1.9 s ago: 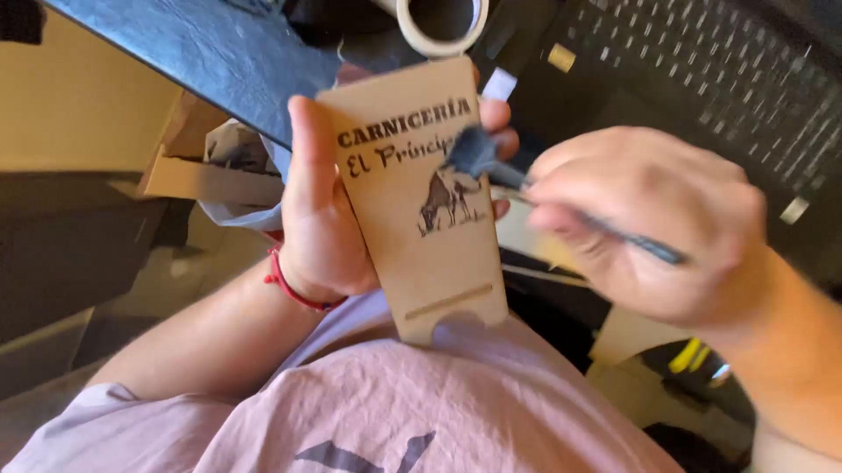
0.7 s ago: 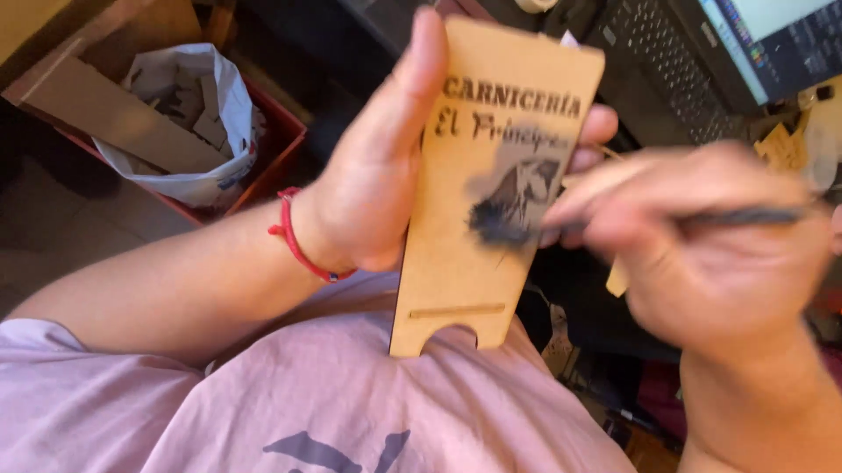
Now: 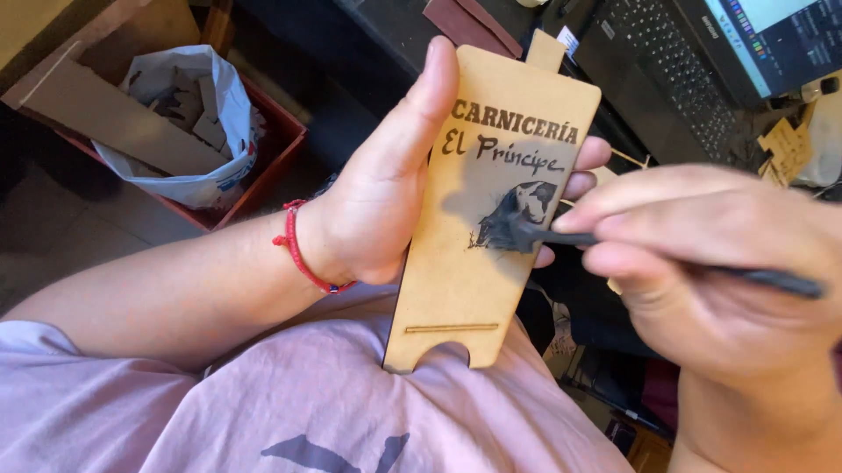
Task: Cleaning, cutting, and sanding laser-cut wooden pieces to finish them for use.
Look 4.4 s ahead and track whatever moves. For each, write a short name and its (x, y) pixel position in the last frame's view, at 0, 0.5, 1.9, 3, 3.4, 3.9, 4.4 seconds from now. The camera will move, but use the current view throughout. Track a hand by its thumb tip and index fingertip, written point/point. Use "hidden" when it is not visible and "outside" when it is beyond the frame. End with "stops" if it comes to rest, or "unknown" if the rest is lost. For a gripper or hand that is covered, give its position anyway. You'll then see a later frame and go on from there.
engraved wooden panel with cow logo: (487, 210) (495, 217) (562, 201) (633, 203) (599, 234) (570, 228) (570, 210)
black long-handled brush: (651, 256) (638, 297) outside (653, 346) (750, 310) (715, 318) (614, 285)
left hand: (433, 45)/(593, 126) (450, 63)/(596, 136) (466, 72)/(663, 50) (576, 67)/(752, 42) (531, 82)/(724, 96) (493, 74)/(629, 223) outside/(695, 146)
right hand: (596, 250)/(598, 231) (577, 305)/(589, 273) outside (605, 385)/(644, 340) (718, 326)/(727, 290) (660, 342)/(680, 299) (565, 332)/(614, 317)

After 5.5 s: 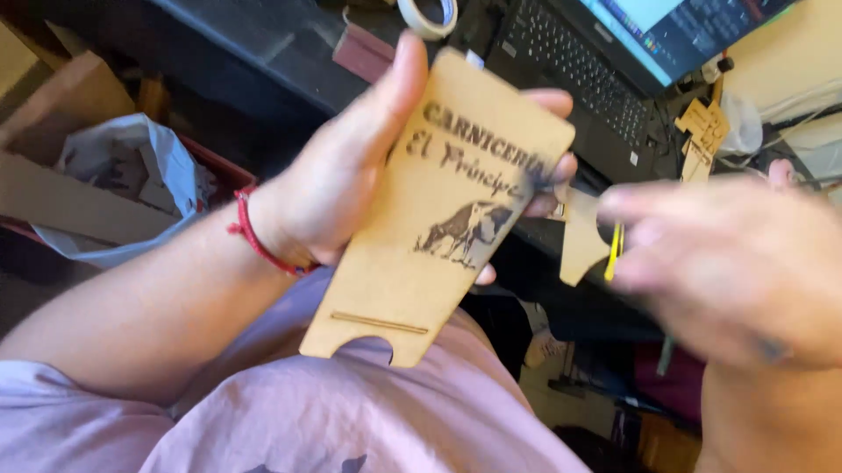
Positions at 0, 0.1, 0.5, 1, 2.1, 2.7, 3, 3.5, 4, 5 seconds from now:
engraved wooden panel with cow logo: (439, 214) (439, 217) (439, 203) (438, 217) (455, 212) (504, 195) (505, 189) (497, 198) (531, 186) (468, 213)
black long-handled brush: (645, 256) (580, 305) (698, 183) (691, 292) (620, 250) (598, 272) (600, 262) (578, 303) (719, 186) (525, 286)
left hand: (412, 37)/(565, 108) (414, 45)/(568, 117) (401, 28)/(568, 98) (398, 31)/(575, 109) (416, 68)/(553, 83) (444, 171)/(555, 74) (456, 159)/(537, 45) (436, 180)/(510, 168) (486, 280)/(562, 122) (471, 217)/(532, 192)
right hand: (751, 293)/(639, 273) (540, 356)/(551, 335) (700, 218)/(712, 183) (652, 295)/(695, 302) (614, 254)/(623, 247) (570, 242)/(567, 275) (575, 242)/(600, 247) (522, 288)/(567, 298) (695, 147)/(698, 167) (524, 225)/(499, 177)

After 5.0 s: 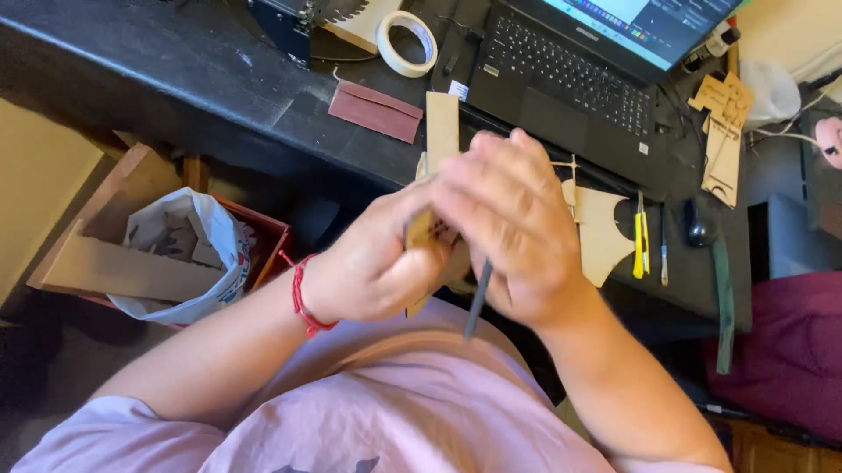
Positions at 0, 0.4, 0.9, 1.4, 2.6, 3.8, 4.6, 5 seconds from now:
engraved wooden panel with cow logo: (424, 230) (438, 228) (453, 203) (531, 165) (538, 193) (466, 207) (490, 202) (490, 202)
black long-handled brush: (482, 289) (509, 249) (504, 283) (556, 278) (545, 285) (620, 296) (566, 295) (572, 315)
left hand: (432, 233)/(481, 202) (433, 171)/(435, 93) (415, 118)/(416, 59) (462, 278)/(465, 265) (457, 260)/(419, 272) (457, 272)/(478, 257) (468, 273)/(466, 287) (469, 271)/(463, 280)
right hand: (473, 233)/(441, 194) (480, 208)/(503, 160) (465, 277)/(444, 295) (523, 261)/(506, 262) (510, 266)/(509, 268) (563, 261)/(569, 249) (509, 235)/(513, 257) (498, 236)/(512, 260)

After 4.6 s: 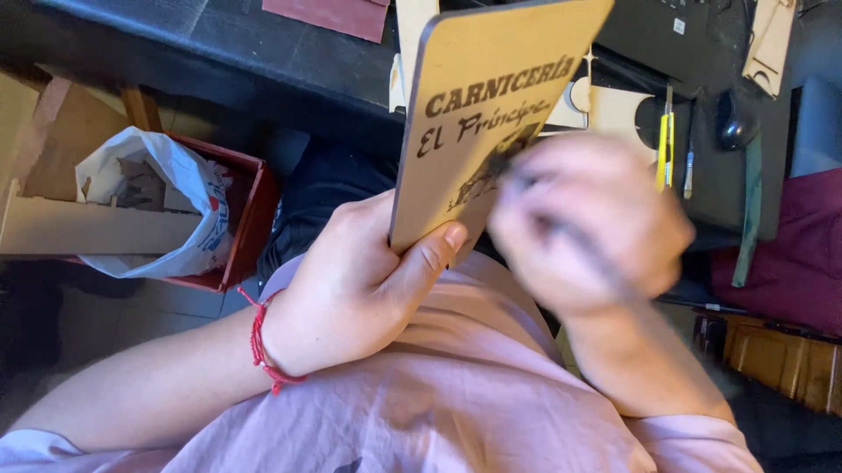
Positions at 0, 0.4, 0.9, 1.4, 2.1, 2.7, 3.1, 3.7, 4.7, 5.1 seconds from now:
engraved wooden panel with cow logo: (480, 125) (480, 125) (486, 114) (451, 131) (451, 142) (470, 157) (474, 157) (473, 154) (541, 274) (542, 280)
black long-handled brush: (585, 250) (593, 278) (543, 304) (564, 267) (631, 262) (646, 303) (652, 307) (649, 311) hidden hidden
left hand: (453, 231)/(453, 245) (455, 225)/(449, 236) (431, 233)/(433, 243) (422, 255)/(461, 256) (425, 251)/(457, 199) (433, 267)/(464, 205) (437, 273)/(470, 210) (437, 277)/(468, 232) (415, 354)/(418, 341) (465, 434)/(518, 432)
right hand: (508, 170)/(514, 201) (493, 174)/(513, 207) (472, 265)/(467, 257) (490, 216)/(517, 234) (560, 219)/(547, 237) (534, 256)/(535, 265) (532, 261)/(536, 270) (534, 270)/(538, 279) (651, 278)/(525, 289) (566, 427)/outside

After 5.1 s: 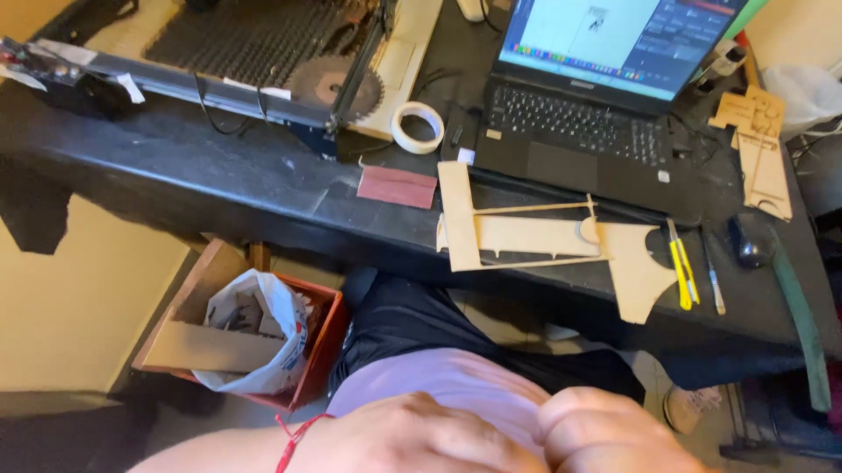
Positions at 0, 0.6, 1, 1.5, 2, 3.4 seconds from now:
engraved wooden panel with cow logo: (569, 382) (559, 383) (550, 296) (579, 290) (677, 314) (657, 248)
black long-handled brush: hidden (614, 435) (588, 388) (618, 348) (744, 368) (626, 416)
thin wooden offcut frame: (507, 226) (507, 226) (507, 226) (507, 226) (529, 226) (683, 274)
left hand: (485, 461)/(516, 453) (496, 360)/(530, 325) (493, 309)/(509, 305) (519, 310)/(531, 291) (470, 254)/(488, 252) (611, 370)/(621, 358)
right hand: (540, 439)/outside (566, 380)/(551, 356) (567, 307)/(561, 305) (562, 333)/(561, 339) (693, 340)/(687, 357) (596, 359)/(577, 338)

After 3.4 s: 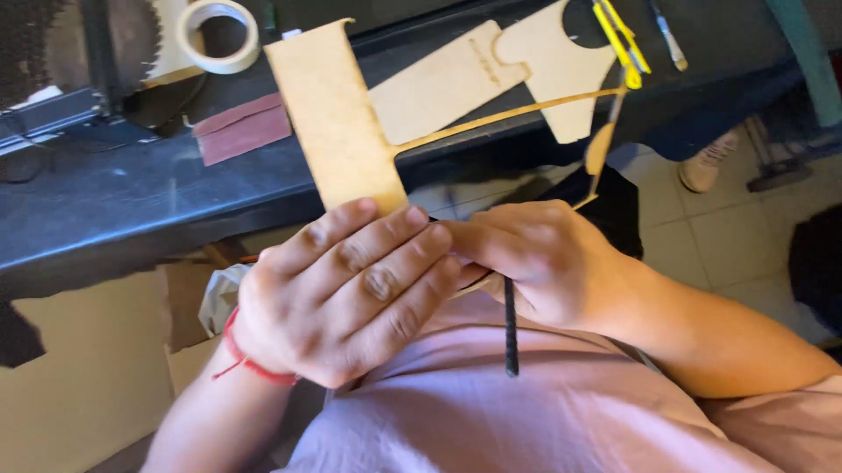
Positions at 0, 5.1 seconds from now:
black long-handled brush: (509, 315) (618, 168)
thin wooden offcut frame: (428, 138) outside
left hand: (453, 286)/(454, 269) (380, 161)/(372, 122)
right hand: (453, 267)/(432, 246) (557, 179)/(536, 178)

